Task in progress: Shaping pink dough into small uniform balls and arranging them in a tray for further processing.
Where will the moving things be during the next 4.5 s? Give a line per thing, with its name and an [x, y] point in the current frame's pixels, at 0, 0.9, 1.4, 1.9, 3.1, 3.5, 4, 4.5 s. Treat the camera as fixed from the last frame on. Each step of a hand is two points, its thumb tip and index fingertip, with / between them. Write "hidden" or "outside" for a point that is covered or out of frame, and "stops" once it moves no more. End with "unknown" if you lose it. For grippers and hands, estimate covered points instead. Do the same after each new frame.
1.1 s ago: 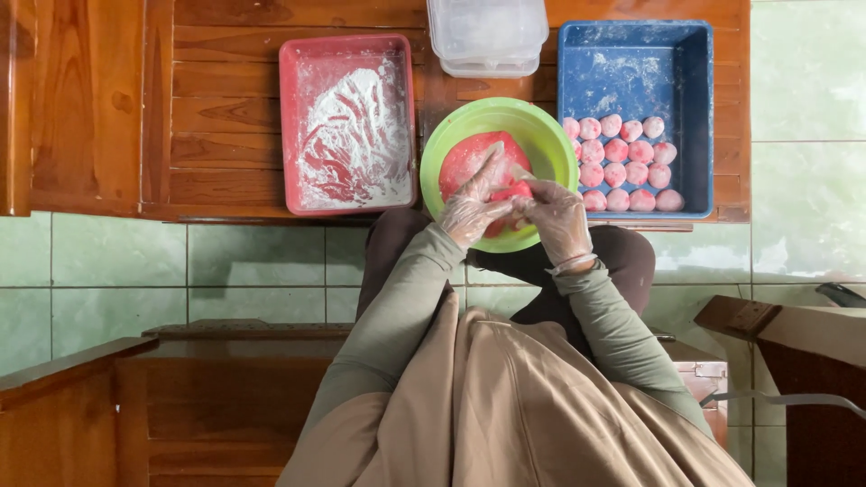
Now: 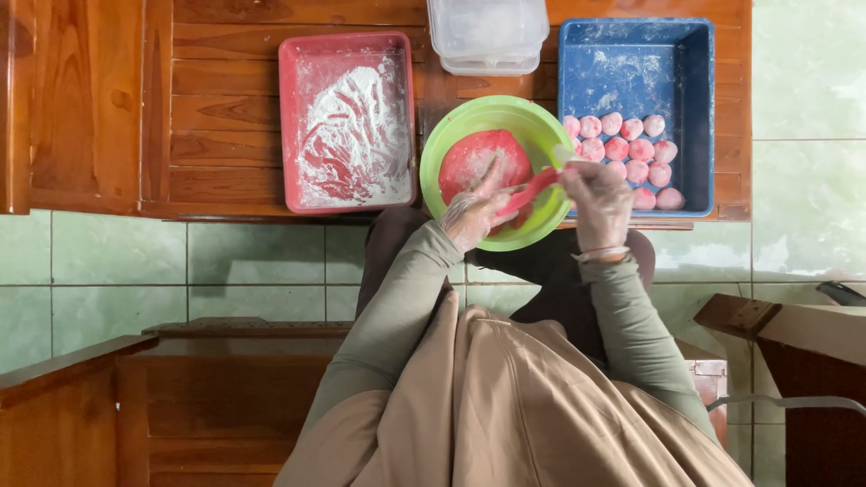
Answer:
small piece of pink dough: [528, 192] [502, 196] [515, 190] [502, 181] [532, 193] [508, 194] [507, 181] [501, 193]
left hand: [509, 202]/[503, 155] [512, 183]/[508, 176] [489, 173]/[488, 176] [511, 182]/[507, 163] [518, 234]/[514, 163] [497, 188]/[488, 159] [494, 183]/[484, 138] [520, 200]/[510, 179]
right hand: [557, 173]/[565, 165] [506, 190]/[511, 186] [539, 182]/[548, 179] [512, 192]/[514, 174] [548, 154]/[557, 154] [503, 192]/[512, 177] [513, 181]/[523, 158] [498, 200]/[513, 191]

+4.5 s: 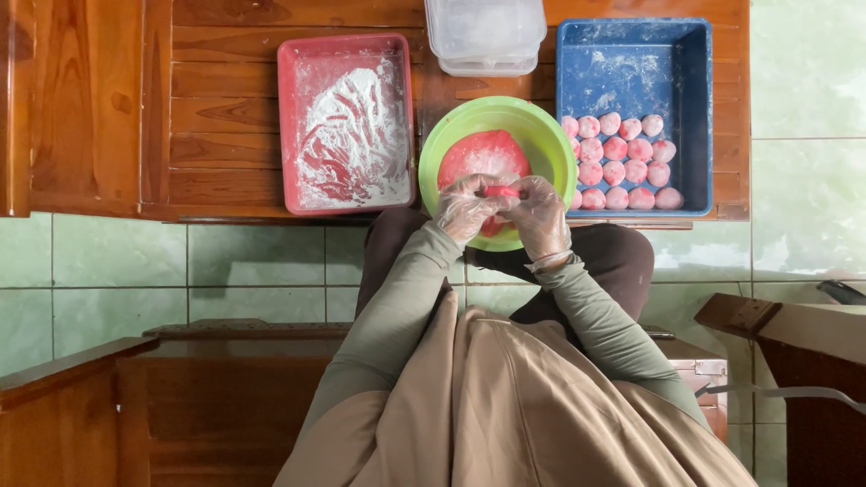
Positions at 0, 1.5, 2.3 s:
left hand: [520, 199]/[510, 178] [501, 177]/[493, 155] [514, 198]/[513, 168]
right hand: [498, 199]/[512, 190] [528, 183]/[508, 172] [524, 176]/[530, 179]

